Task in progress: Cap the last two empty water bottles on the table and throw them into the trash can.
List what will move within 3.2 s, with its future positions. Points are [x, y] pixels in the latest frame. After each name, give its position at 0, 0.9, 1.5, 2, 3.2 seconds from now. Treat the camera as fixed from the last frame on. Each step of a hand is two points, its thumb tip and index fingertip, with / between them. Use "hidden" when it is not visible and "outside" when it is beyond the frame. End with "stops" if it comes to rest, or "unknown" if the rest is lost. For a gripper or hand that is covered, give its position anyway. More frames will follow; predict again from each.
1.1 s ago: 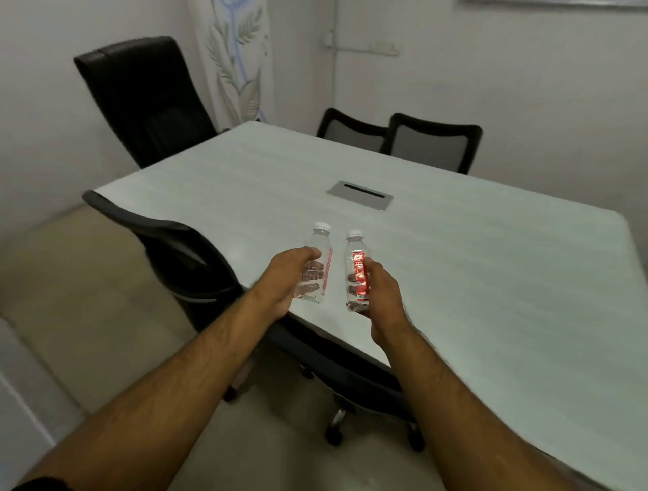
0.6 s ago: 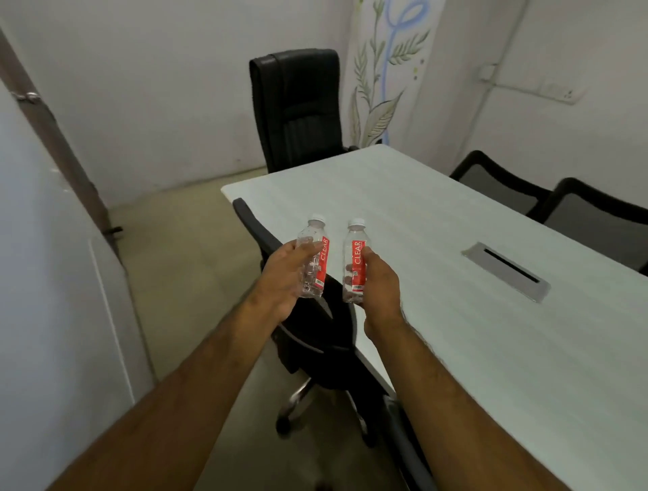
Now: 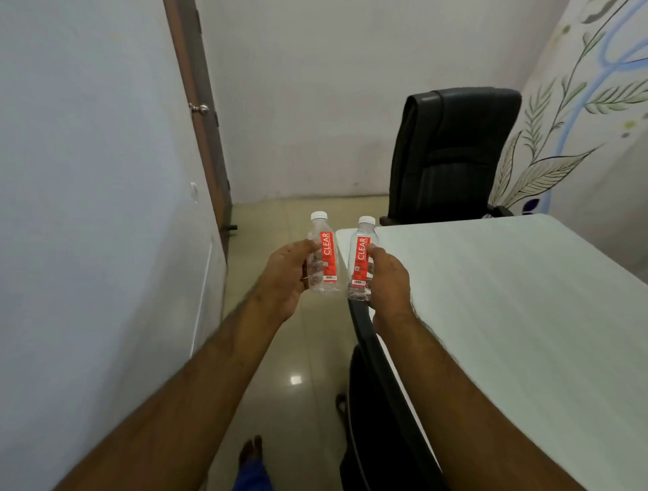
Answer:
clear plastic bottle with red label and white cap: [323, 253] [310, 116] [360, 95] [396, 99] [446, 147]
clear plastic bottle with red label and white cap: [362, 259] [327, 125] [368, 98] [402, 101] [449, 151]
left hand: [313, 238]/[322, 241] [308, 110]/[309, 113] [359, 89]/[359, 93] [397, 95]/[396, 96] [448, 147]/[446, 148]
right hand: [367, 241]/[361, 245] [331, 119]/[328, 125] [371, 93]/[371, 97] [406, 96]/[407, 101] [450, 149]/[450, 153]

